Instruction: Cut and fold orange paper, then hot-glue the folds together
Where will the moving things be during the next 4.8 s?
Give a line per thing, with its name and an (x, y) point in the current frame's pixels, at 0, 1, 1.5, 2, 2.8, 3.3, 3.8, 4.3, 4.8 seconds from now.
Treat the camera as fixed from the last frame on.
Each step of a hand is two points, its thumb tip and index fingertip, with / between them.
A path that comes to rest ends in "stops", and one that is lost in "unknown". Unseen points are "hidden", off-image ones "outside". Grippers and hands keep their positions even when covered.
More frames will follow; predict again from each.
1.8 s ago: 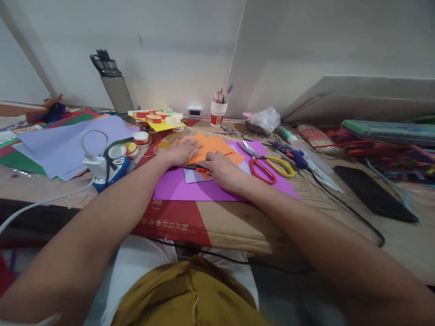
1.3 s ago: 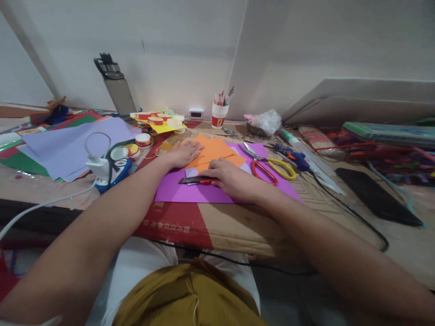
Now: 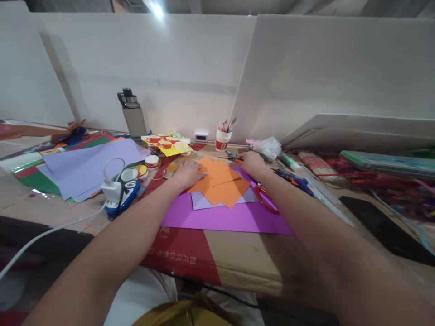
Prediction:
red utility knife: (238, 159) (251, 166) stops
orange paper sheet: (217, 175) (210, 177) (214, 173) (212, 179) (209, 176) (229, 158) (230, 164) (235, 170) (235, 169)
fanned stack of orange paper: (224, 193) (219, 185) (221, 193) (214, 196) (192, 170) stops
left hand: (207, 173)/(202, 170) (196, 166)/(195, 168) (193, 164)/(193, 171) (196, 162)/(193, 170) (196, 177)/(192, 173) (212, 164)/(214, 154) (219, 160)/(220, 162) (224, 166)/(224, 170) (223, 165)/(223, 170)
right hand: (238, 162)/(239, 160) (206, 196)/(204, 188) (223, 174)/(224, 176) (208, 189)/(212, 192) (208, 194)/(206, 192) (247, 151)/(240, 154) (251, 149)/(248, 145) (274, 138)/(271, 141) (261, 142)/(256, 142)

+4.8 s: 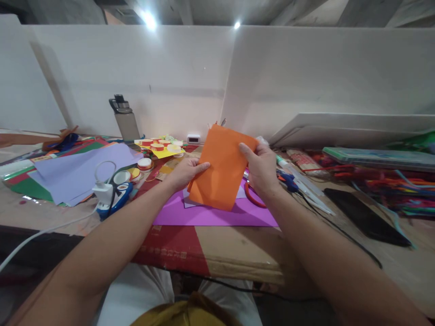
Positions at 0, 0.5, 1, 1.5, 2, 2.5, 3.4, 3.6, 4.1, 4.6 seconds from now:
orange paper sheet: (222, 168) (228, 169) (228, 169) (220, 170) (220, 171) (223, 173) (207, 172) (206, 177) (205, 178) (207, 171)
left hand: (211, 164)/(212, 170) (218, 170)/(218, 176) (219, 168)/(219, 177) (211, 165)/(212, 173) (210, 166)/(212, 174) (213, 169)/(213, 177) (199, 169)/(203, 167) (203, 173)/(200, 171) (195, 171)/(198, 170) (194, 169)/(195, 177)
right hand: (243, 141)/(240, 141) (255, 138)/(247, 142) (259, 138)/(251, 145) (236, 148)/(232, 151) (235, 150)/(232, 152) (250, 142)/(246, 145) (221, 178)/(207, 173) (223, 189)/(207, 179) (227, 187)/(208, 185) (219, 183)/(211, 182)

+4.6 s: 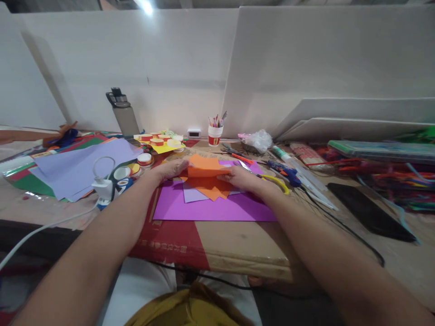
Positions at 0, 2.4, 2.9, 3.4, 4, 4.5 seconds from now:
blue hot glue gun: (287, 173) (296, 145) (230, 166) (213, 169) (210, 168) (226, 166)
right hand: (219, 178)/(211, 177) (283, 159)/(287, 151) (234, 176)/(234, 171) (220, 179)/(220, 174) (216, 179)/(217, 172) (235, 177)/(234, 171)

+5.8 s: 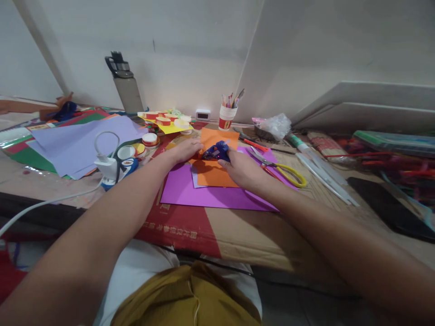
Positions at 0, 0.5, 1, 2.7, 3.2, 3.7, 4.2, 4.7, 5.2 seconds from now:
orange paper sheet: hidden (216, 142) (219, 146) (222, 149) (219, 164) stops
blue hot glue gun: (219, 151) (227, 151) (245, 152) (289, 144) (308, 153) (313, 160) (319, 168) stops
right hand: (220, 160)/(221, 157) (229, 160)/(231, 158) (245, 161)/(248, 157) (285, 145)/(283, 151) (306, 153)/(300, 160) unknown

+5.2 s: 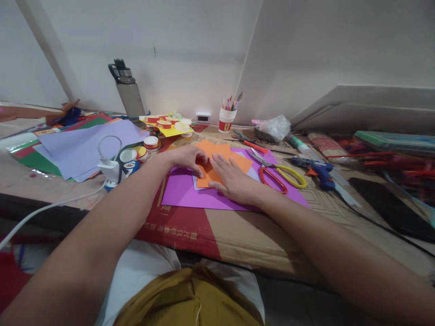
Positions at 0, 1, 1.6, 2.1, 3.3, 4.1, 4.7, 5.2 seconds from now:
red and yellow handled scissors: (272, 169) (272, 169) (272, 169) (272, 169) (266, 170) (258, 171) (251, 174) (251, 174)
left hand: (201, 177)/(205, 167) (219, 179)/(217, 155) (218, 178)/(216, 155) (220, 176)/(215, 154) (220, 171)/(216, 154) (214, 159)/(210, 149) (213, 152)/(209, 146) (215, 154)/(212, 145)
right hand: (206, 183)/(210, 161) (221, 176)/(223, 162) (214, 176)/(217, 167) (218, 172)/(221, 163) (251, 164)/(270, 168) (253, 164)/(268, 169) (251, 166)/(262, 166) (252, 163)/(260, 160)

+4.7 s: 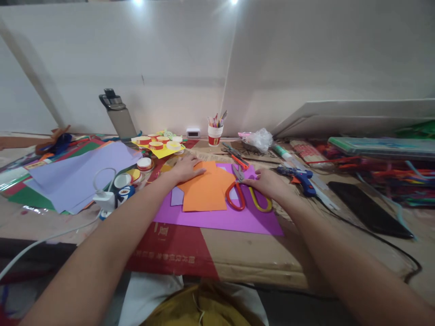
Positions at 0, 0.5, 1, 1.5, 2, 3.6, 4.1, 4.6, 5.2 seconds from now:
blue hot glue gun: (300, 177) (300, 177) (300, 177) (300, 177) (300, 177) (307, 172) (289, 160) (282, 160) (271, 161)
left hand: (206, 169)/(203, 162) (209, 171)/(205, 161) (209, 166)/(204, 163) (207, 175)/(201, 167) (208, 180)/(201, 170) (206, 176)/(201, 171) (205, 176)/(201, 170) (205, 176)/(201, 170) (207, 180)/(201, 172)

